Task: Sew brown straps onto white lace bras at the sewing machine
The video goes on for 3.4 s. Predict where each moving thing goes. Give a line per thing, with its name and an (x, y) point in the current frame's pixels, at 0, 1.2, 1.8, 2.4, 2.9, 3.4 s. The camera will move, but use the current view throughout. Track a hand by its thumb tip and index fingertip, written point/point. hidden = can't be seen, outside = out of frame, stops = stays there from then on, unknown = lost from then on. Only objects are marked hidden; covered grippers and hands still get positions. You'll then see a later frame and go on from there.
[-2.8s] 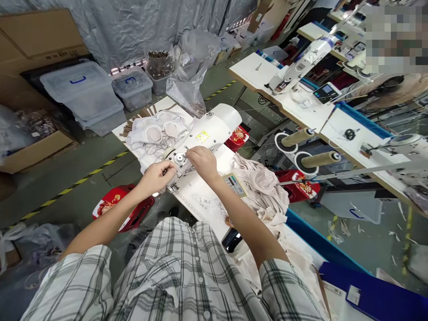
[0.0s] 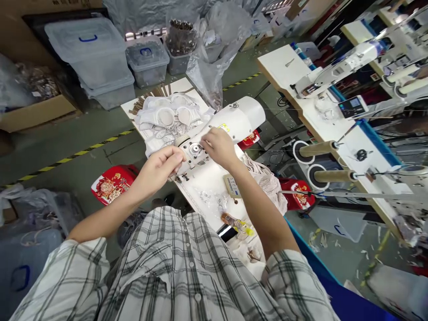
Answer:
left hand: (185, 155)/(187, 163) (199, 143)/(200, 146) (202, 139)/(203, 142) (198, 146)/(197, 150) (190, 144)/(190, 145) (118, 162)/(113, 168)
right hand: (196, 144)/(196, 147) (198, 137)/(197, 139) (200, 138)/(197, 139) (205, 142)/(200, 143) (199, 135)/(195, 137) (223, 176)/(223, 177)

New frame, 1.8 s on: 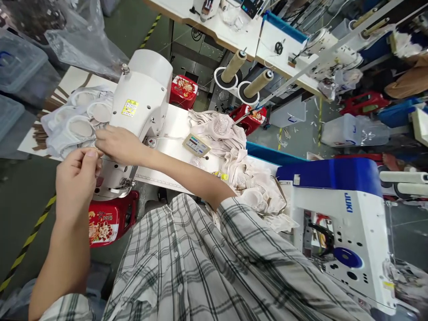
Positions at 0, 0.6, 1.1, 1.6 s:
left hand: (95, 154)/(102, 154) (108, 158)/(113, 161) (96, 163)/(97, 164) (53, 228)/(52, 237)
right hand: (105, 147)/(109, 149) (114, 148)/(117, 150) (102, 145)/(106, 147) (174, 156)/(176, 156)

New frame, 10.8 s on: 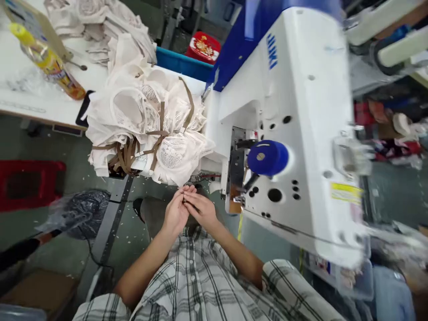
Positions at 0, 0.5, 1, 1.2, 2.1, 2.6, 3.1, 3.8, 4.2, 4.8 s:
small metal bobbin case: (195, 217) (215, 225) (233, 233) (235, 230) (230, 229) (224, 237) (226, 234) (230, 241) stops
thread snips on a red ribbon: hidden hidden (241, 206) (241, 206) hidden hidden (244, 233) (241, 241) (240, 232) (239, 239)
left hand: (185, 192)/(188, 187) (218, 219)/(217, 214) (236, 236)/(229, 228) (235, 231)/(232, 223) (234, 227)/(227, 225) (228, 236)/(227, 226) (230, 233)/(229, 218) (232, 238)/(233, 222) (231, 238)/(229, 219) (227, 244)/(232, 227)
right hand: (187, 203)/(181, 196) (217, 225)/(213, 222) (237, 236)/(233, 236) (240, 233)/(240, 234) unknown

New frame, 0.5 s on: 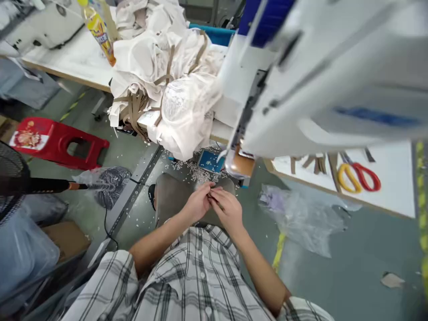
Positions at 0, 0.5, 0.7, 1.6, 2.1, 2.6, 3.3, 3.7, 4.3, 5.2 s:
small metal bobbin case: (209, 195) (231, 211) (236, 209) (227, 204) (213, 206) (215, 199) (219, 211) (216, 210) (216, 212) (215, 204)
thread snips on a red ribbon: hidden (254, 181) (254, 181) hidden hidden (250, 217) (237, 216) (241, 208) (234, 212) (236, 210)
left hand: (212, 184)/(215, 183) (234, 215)/(229, 206) (236, 210)/(235, 201) (233, 200)/(226, 199) (218, 203)/(223, 197) (220, 197)/(225, 181) (223, 206)/(230, 188) (220, 205)/(225, 182) (216, 216)/(226, 191) (216, 208)/(215, 204)
right hand: (212, 197)/(206, 191) (237, 217)/(232, 217) (243, 215)/(243, 217) unknown

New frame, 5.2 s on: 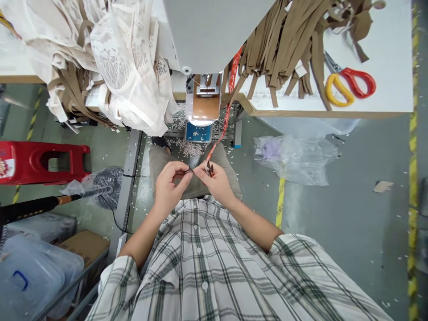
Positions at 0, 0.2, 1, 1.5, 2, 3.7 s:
small metal bobbin case: (188, 170) (189, 169) (190, 170) (192, 173) (194, 151) hidden
thread snips on a red ribbon: (209, 169) (210, 168) (210, 166) (207, 168) (208, 150) hidden
white lace bra: (130, 71) (130, 71) (130, 71) (130, 71) (130, 71) (125, 86)
left hand: (190, 174)/(189, 170) (190, 174)/(191, 168) (190, 174)/(193, 168) (193, 174)/(190, 168) (195, 141)/(194, 144) (94, 71)/(95, 82)
right hand: (194, 168)/(196, 175) (195, 167)/(199, 175) (195, 167)/(198, 173) (199, 162)/(199, 165) (198, 152)/(194, 148) (234, 147)/(231, 151)

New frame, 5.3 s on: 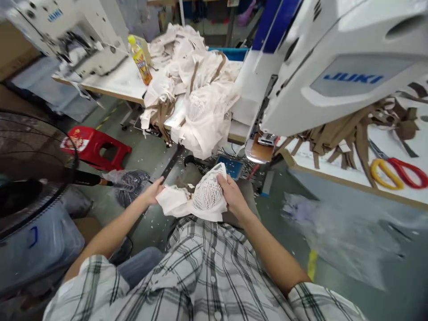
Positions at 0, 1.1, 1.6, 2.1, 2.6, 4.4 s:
white lace bra: (197, 196) (239, 232) (233, 207) (286, 205) (275, 208) (255, 161)
left hand: (172, 179)/(173, 187) (205, 213)/(217, 201) (222, 197)/(230, 186) (294, 186)/(280, 196) (274, 194)/(252, 197) (253, 146)/(260, 147)
right hand: (217, 175)/(212, 176) (291, 237)/(281, 231) (244, 185)/(234, 185) (306, 174)/(287, 183) (283, 134)/(256, 149) unknown

